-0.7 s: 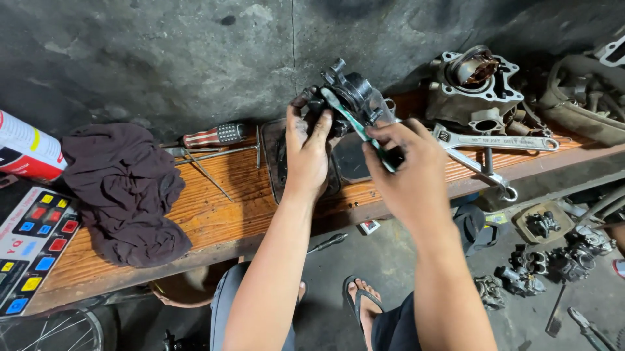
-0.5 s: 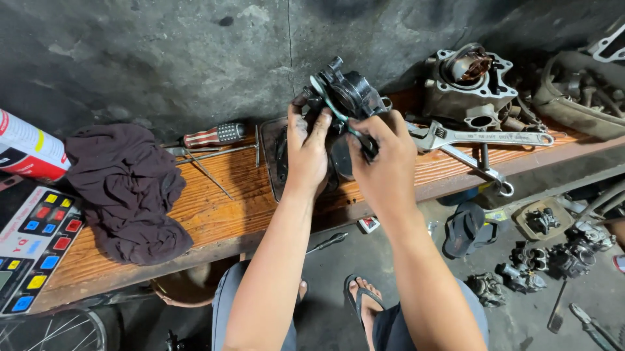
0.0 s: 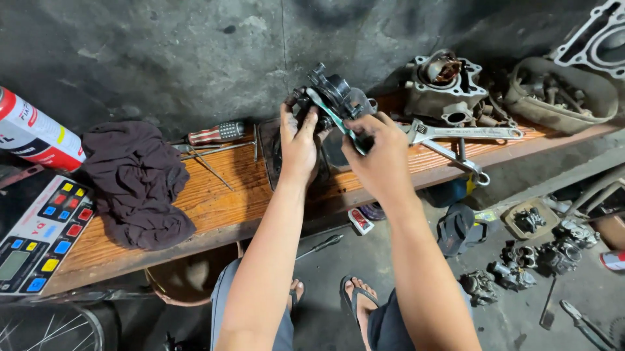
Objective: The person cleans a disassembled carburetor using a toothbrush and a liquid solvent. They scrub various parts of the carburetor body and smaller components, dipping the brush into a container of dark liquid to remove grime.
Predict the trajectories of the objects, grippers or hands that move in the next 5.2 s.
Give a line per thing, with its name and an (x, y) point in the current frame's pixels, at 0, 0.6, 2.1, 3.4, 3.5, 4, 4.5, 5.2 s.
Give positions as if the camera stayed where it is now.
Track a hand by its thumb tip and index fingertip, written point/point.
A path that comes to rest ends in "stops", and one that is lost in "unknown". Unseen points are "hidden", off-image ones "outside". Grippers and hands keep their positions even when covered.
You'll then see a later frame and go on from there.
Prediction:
green and white toothbrush: (336, 119) (391, 138) (352, 130) (350, 128) (346, 130) (360, 130) (383, 124) (394, 125)
left hand: (313, 108)/(301, 94) (304, 114)/(287, 102) (313, 118)/(291, 110) (308, 118)/(296, 109) (307, 116)/(295, 107) (308, 111)/(297, 103) (312, 113)/(301, 107) (317, 114)/(298, 98)
right hand: (347, 138)/(345, 128) (405, 149)/(401, 142) (363, 143)/(360, 133) (363, 141)/(357, 134) (355, 143)/(352, 134) (371, 143)/(366, 134) (390, 139)/(393, 123) (409, 138)/(403, 131)

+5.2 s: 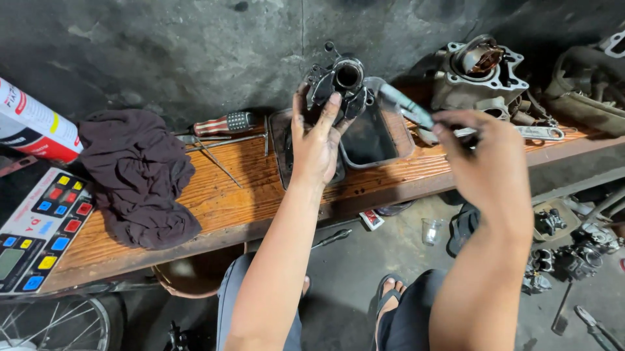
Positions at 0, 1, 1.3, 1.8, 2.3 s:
green and white toothbrush: (422, 114) (401, 112) (407, 110) (398, 124) (425, 107)
left hand: (334, 99)/(311, 80) (352, 105)/(317, 82) (353, 105)/(315, 82) (361, 110)/(322, 83) (352, 105)/(324, 78)
right hand: (439, 130)/(431, 120) (415, 128)/(412, 113) (415, 125)/(416, 111) (411, 133)/(402, 137) (439, 119)/(442, 113)

